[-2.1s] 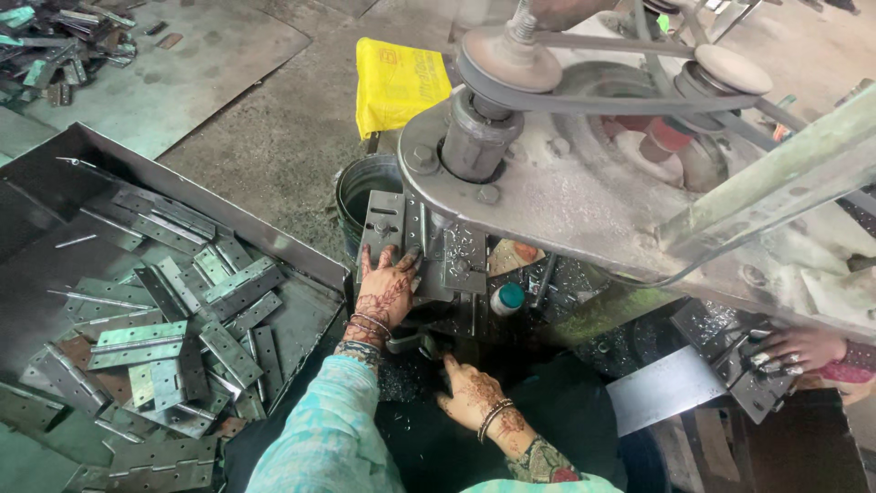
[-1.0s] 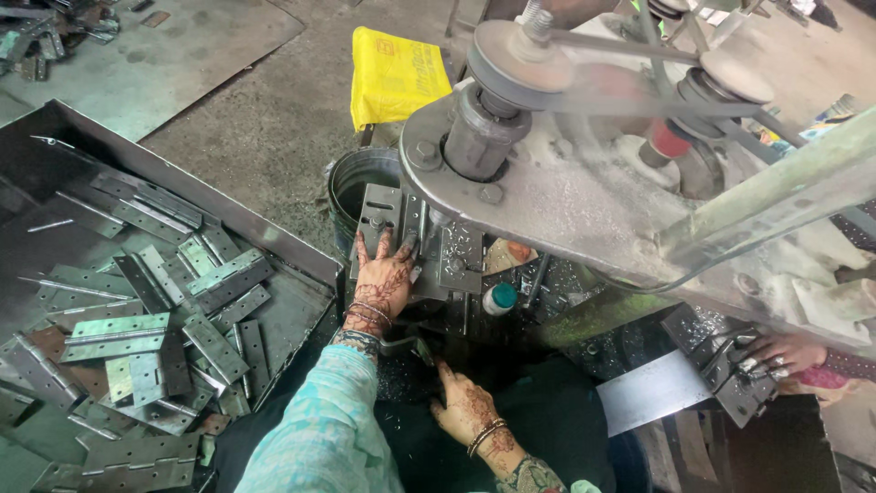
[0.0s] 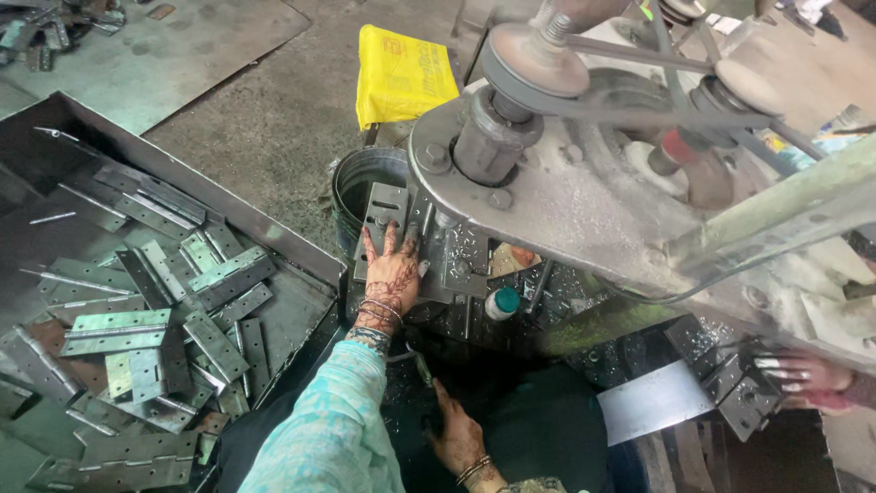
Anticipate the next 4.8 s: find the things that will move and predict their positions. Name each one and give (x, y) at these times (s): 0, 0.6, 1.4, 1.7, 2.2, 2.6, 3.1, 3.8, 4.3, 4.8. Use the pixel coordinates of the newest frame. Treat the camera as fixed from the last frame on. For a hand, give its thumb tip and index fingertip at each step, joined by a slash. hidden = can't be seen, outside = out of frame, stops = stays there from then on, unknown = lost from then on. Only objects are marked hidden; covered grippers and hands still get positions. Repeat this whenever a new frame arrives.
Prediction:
bent metal lever handle: (423, 371) (421, 358) (415, 349) (430, 352) (430, 352) (430, 352) (430, 352) (430, 352) (448, 371) (424, 353)
steel hinge: hidden hidden (130, 439) (129, 439) (128, 436) (143, 444) (160, 431) (354, 256) (435, 262) (418, 256)
left hand: (418, 265)/(416, 241) (266, 351)/(256, 311) (183, 441)/(121, 454) (177, 436)/(108, 478) (171, 430)/(95, 486) (189, 430)/(113, 489) (164, 428)/(121, 460) (361, 291)/(341, 259) (424, 314)/(428, 282) (409, 308)/(407, 280)
right hand: (426, 430)/(438, 372) (425, 389)/(430, 351) (421, 385)/(426, 346) (465, 384)/(477, 325) (481, 415)/(495, 367) (465, 419)/(476, 375) (575, 423)/(601, 392) (467, 460)/(462, 419) (470, 441)/(458, 399) (440, 411)/(448, 355)

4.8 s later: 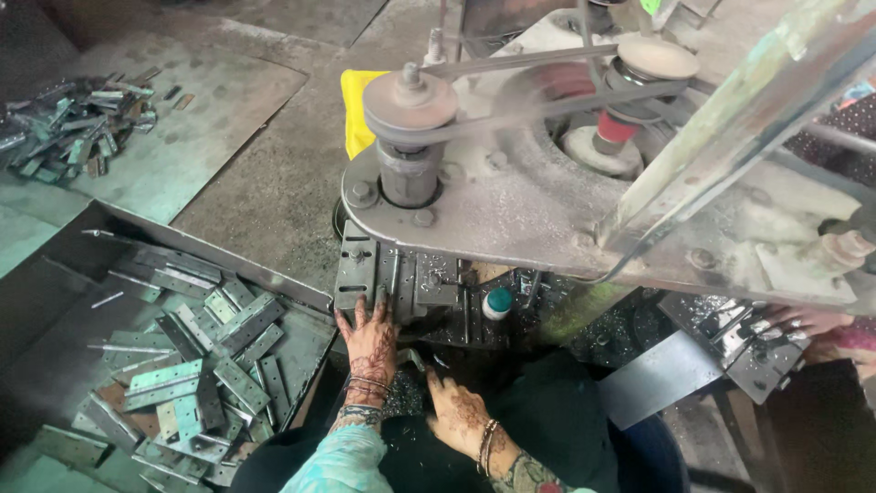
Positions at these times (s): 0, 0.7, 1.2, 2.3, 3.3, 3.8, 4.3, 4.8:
bent metal lever handle: (420, 367) (429, 381) (432, 385) (418, 370) (426, 389) (419, 368) stops
steel hinge: (393, 278) (395, 276) (395, 272) (389, 266) (393, 261) (388, 263) (390, 292) (394, 324)
left hand: (393, 328)/(389, 302) (390, 327)/(390, 303) (392, 301)/(389, 279) (388, 280)/(386, 259) (389, 281)/(390, 265) (389, 301)/(386, 281) (386, 339)/(386, 315) (358, 331)/(349, 318)
right hand: (429, 421)/(432, 367) (432, 435)/(442, 381) (434, 429)/(441, 378) (422, 412)/(427, 370) (426, 441)/(437, 390) (422, 409)/(430, 365) (428, 412)/(431, 369) (428, 347)/(433, 319)

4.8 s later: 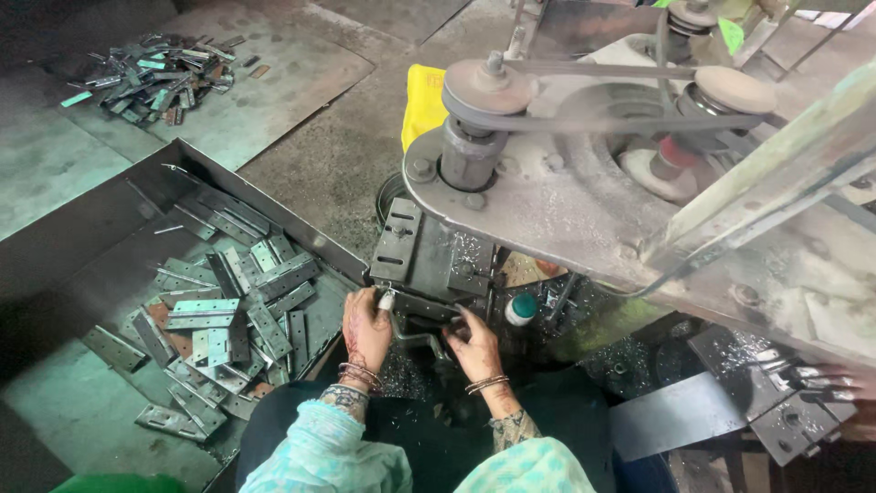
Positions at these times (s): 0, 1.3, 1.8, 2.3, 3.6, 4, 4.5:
steel hinge: (420, 304) (428, 257) (426, 248) (430, 249) hidden hidden hidden
left hand: (386, 303)/(381, 290) (416, 303)/(420, 282) (420, 286)/(420, 268) (428, 280)/(426, 262) (348, 306)/(339, 283) (238, 365)/(207, 370) (222, 369)/(195, 381)
right hand: (448, 334)/(457, 308) (431, 418)/(449, 374) (429, 414)/(446, 368) (435, 411)/(444, 368) (446, 380)/(454, 345) stops

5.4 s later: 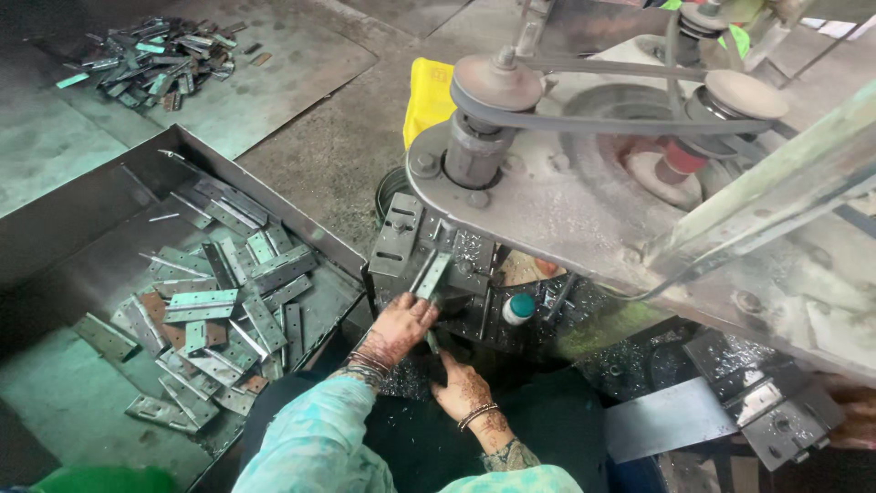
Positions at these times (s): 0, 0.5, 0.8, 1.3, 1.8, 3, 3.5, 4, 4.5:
steel hinge: (428, 275) (434, 256) (434, 254) (432, 258) (433, 244) (433, 233) (431, 247) (428, 272) (436, 302)
left hand: (417, 324)/(430, 305) (421, 312)/(426, 285) (425, 299)/(432, 274) (415, 295)/(417, 282) (424, 279)/(422, 272) (431, 252)/(432, 237) (426, 283)/(427, 271) (413, 313)/(418, 295) (401, 307)/(403, 289)
right hand: (432, 384)/(440, 347) (430, 387)/(443, 348) (429, 393)/(448, 348) (429, 404)/(446, 356) (431, 407)/(447, 359) (430, 411)/(445, 362) (432, 392)/(446, 351) (432, 392)/(443, 354) (456, 317)/(468, 292)

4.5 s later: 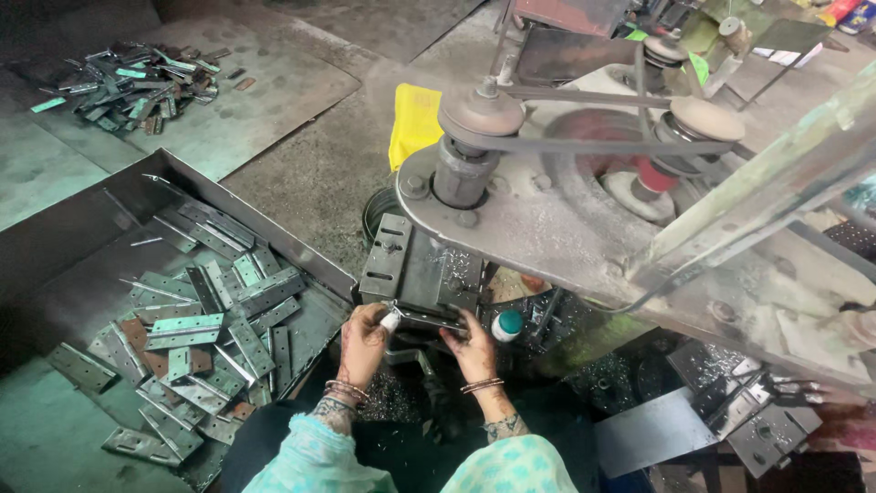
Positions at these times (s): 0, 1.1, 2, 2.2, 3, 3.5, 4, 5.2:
steel hinge: (424, 316) (416, 276) (417, 258) (420, 255) (420, 249) hidden hidden hidden
steel hinge: hidden hidden hidden hidden hidden hidden (181, 395) (418, 282)
left hand: (388, 323)/(390, 305) (405, 307)/(409, 290) (409, 291)/(412, 277) (416, 281)/(418, 270) (417, 270)/(420, 253) (316, 335)/(305, 310) (232, 397)/(203, 395) (404, 327)/(399, 306)
right hand: (444, 331)/(455, 306) (418, 430)/(436, 380) (420, 415)/(431, 370) (417, 425)/(430, 375) (419, 433)/(434, 382) (432, 391)/(438, 357) (432, 394)/(438, 359) (421, 409)/(434, 368)

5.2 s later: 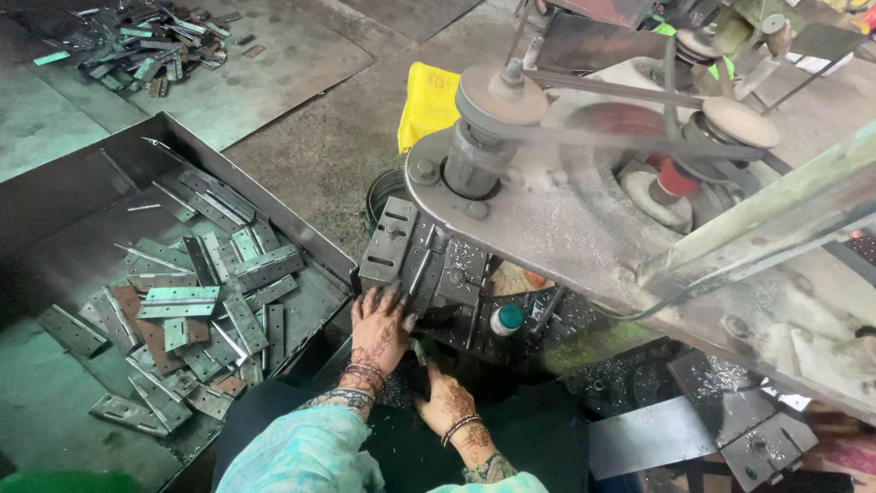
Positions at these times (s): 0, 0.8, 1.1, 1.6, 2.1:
bent metal lever handle: (420, 359) (417, 369) (417, 350) (420, 365) (417, 382)
left hand: (403, 316)/(400, 294) (406, 297)/(409, 279) (404, 302)/(409, 279) (406, 295)/(411, 276) (408, 292)/(415, 273)
right hand: (415, 399)/(431, 359) (411, 411)/(429, 364) (414, 384)/(428, 343) (416, 408)/(433, 362) (408, 429)/(428, 383)

